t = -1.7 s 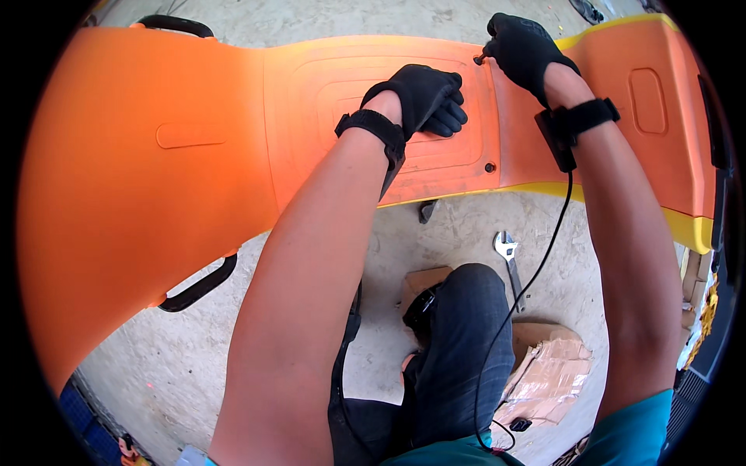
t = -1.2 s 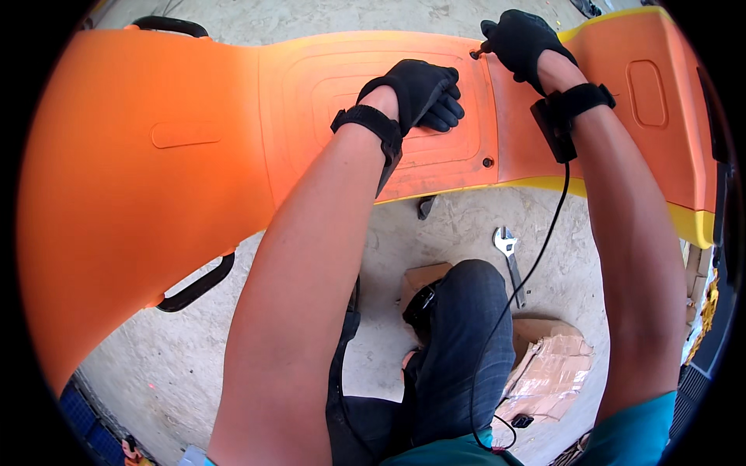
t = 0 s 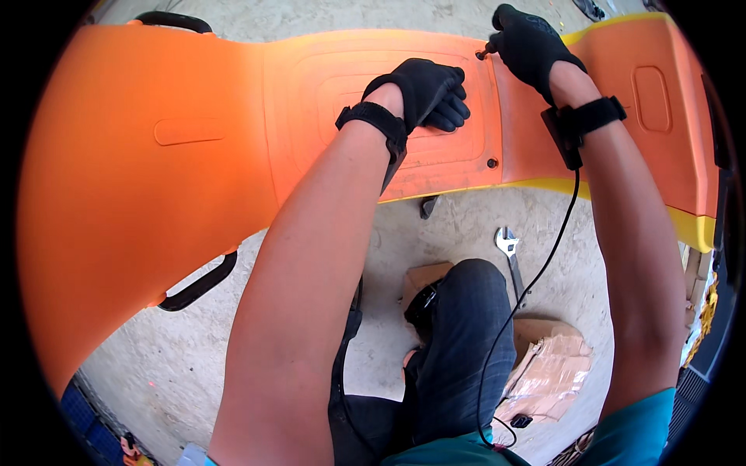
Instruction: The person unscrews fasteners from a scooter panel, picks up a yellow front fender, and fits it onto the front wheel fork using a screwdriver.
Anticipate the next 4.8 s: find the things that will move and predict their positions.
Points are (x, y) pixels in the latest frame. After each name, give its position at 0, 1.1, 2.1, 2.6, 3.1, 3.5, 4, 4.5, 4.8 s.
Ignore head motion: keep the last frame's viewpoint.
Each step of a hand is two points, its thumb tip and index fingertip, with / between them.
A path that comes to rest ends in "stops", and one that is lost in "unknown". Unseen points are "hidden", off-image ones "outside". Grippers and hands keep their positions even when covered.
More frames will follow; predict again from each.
right hand: (497, 32)/(502, 29) (502, 45)/(509, 48) (500, 36)/(504, 33) (502, 43)/(507, 39) (484, 30)/(493, 32) (502, 41)/(512, 42) (500, 37)/(502, 30) (499, 38)/(504, 34) (499, 36)/(510, 34)

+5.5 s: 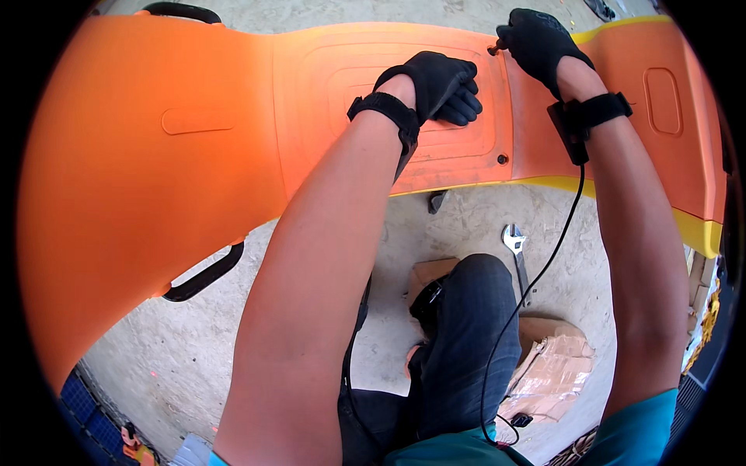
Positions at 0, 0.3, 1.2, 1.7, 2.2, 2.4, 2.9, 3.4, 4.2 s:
small screwdriver: (501, 44) (500, 44) (502, 44) (500, 45) (502, 41) (500, 43) (502, 47) (526, 198) (549, 318)
left hand: (472, 68)/(473, 93) (474, 68)/(475, 95) (477, 69)/(475, 95) (475, 72)/(473, 97) (468, 94)/(459, 95) (472, 85)/(463, 93) (473, 91)/(468, 97) (474, 74)/(463, 87) (483, 114)/(471, 131)
right hand: (504, 33)/(515, 31) (504, 35)/(510, 28) (505, 33)/(514, 28) (505, 34)/(516, 35) (511, 40)/(517, 35) (506, 33)/(517, 33) (508, 29)/(528, 36) (552, 190)/(551, 182) (551, 322)/(556, 320)

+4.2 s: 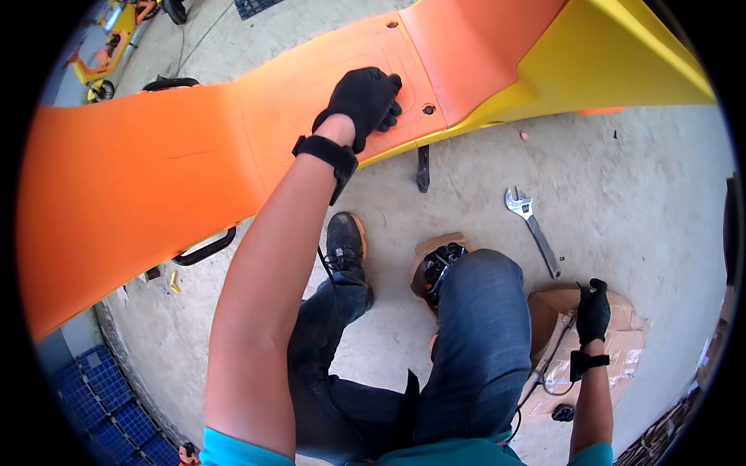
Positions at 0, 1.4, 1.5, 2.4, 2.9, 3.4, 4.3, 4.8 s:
small screwdriver: (582, 287) (563, 279) (562, 279) (568, 274) (571, 275) (585, 268) hidden hidden
left hand: (396, 80)/(394, 98) (226, 279)/(242, 269) (227, 296)/(243, 283) (251, 319)/(260, 311) (244, 323)/(255, 315) (205, 369)/(216, 354) (285, 384)/(276, 379) unknown
right hand: (584, 291)/(590, 288) (569, 278)/(569, 279) (569, 279)/(569, 280) (575, 271)/(575, 272) (578, 272)/(578, 274) (589, 265)/(590, 270) (509, 234)/(516, 228) (329, 323)/(330, 312)

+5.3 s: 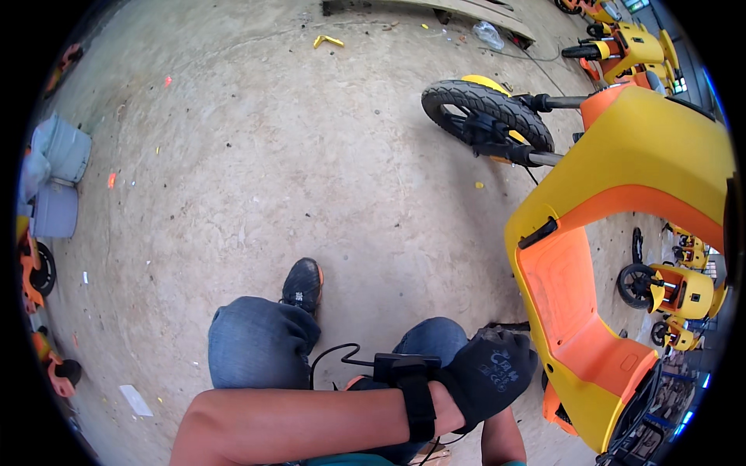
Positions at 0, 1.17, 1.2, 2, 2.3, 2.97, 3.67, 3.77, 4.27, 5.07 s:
right hand: (479, 343)/(484, 337) (430, 397)/(430, 393) (427, 401)/(426, 398) outside outside outside (471, 252)/(472, 255) (455, 90)/(450, 103) outside unknown

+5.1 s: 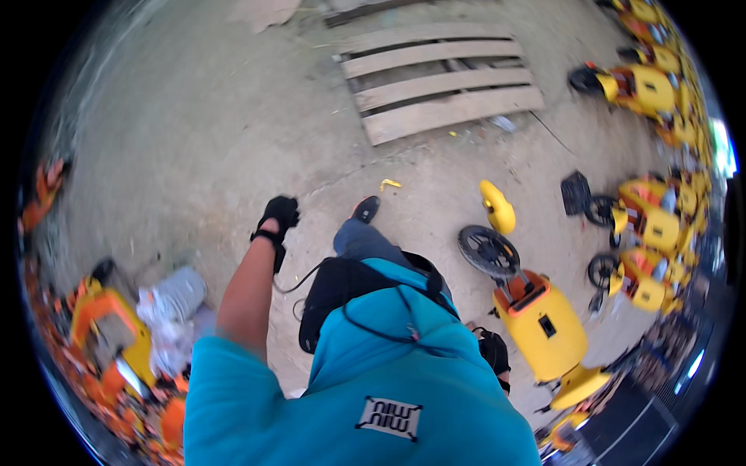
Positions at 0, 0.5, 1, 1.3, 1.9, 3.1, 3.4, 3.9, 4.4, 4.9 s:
left hand: (296, 198)/(297, 205) (320, 172)/(319, 177) (399, 128)/(395, 132) (466, 116)/(463, 119) (514, 126)/(509, 125) (522, 150)/(519, 148) (523, 158)/(521, 157) (517, 176)/(514, 177) (498, 153)/(491, 153) (530, 188)/(523, 185)
right hand: (484, 338)/(480, 337) (446, 349)/(439, 348) (504, 306)/(498, 304) (472, 318)/(468, 314) (402, 277)/(410, 278) (408, 276)/(408, 274) (407, 278)/(406, 275) (420, 313)/(420, 312) (437, 321)/(432, 319) (457, 318)/(453, 317)

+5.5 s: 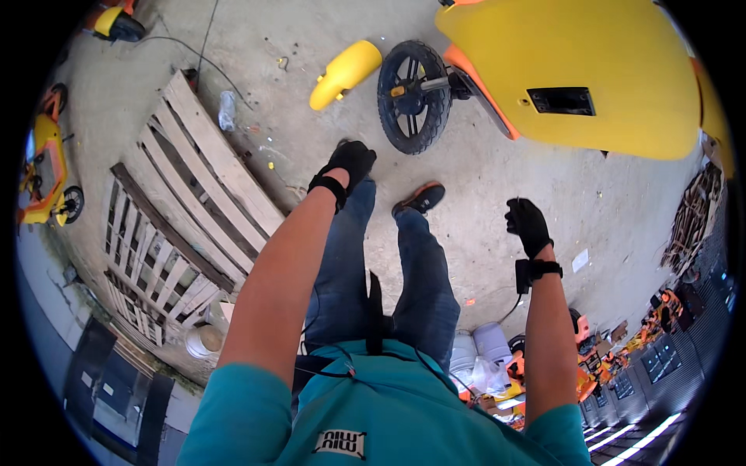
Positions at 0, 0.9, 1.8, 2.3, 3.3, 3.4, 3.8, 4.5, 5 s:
small screwdriver: (518, 202) (477, 129) hidden hidden hidden hidden hidden hidden hidden
yellow front fender: (346, 72) (346, 72) (346, 72) (344, 72) (333, 64) (356, 87) (395, 147) (458, 136) (460, 130)
scooter front wheel with fork: (414, 97) (417, 101) (427, 128) stops
left hand: (372, 159)/(367, 160) (443, 131)/(432, 119) (395, 106)/(381, 111) (337, 79)/(340, 78) (297, 59)/(306, 57) (323, 81)/(327, 71) (370, 171)/(364, 153) (452, 163)/(441, 134) (469, 131)/(452, 127)
right hand: (511, 202)/(507, 205) (473, 129)/(471, 131) (443, 110)/(443, 115) (443, 122)/(444, 127) (440, 120)/(440, 125) (441, 119)/(440, 124) (440, 120)/(435, 119) (442, 123)/(436, 115) (449, 120)/(444, 112)

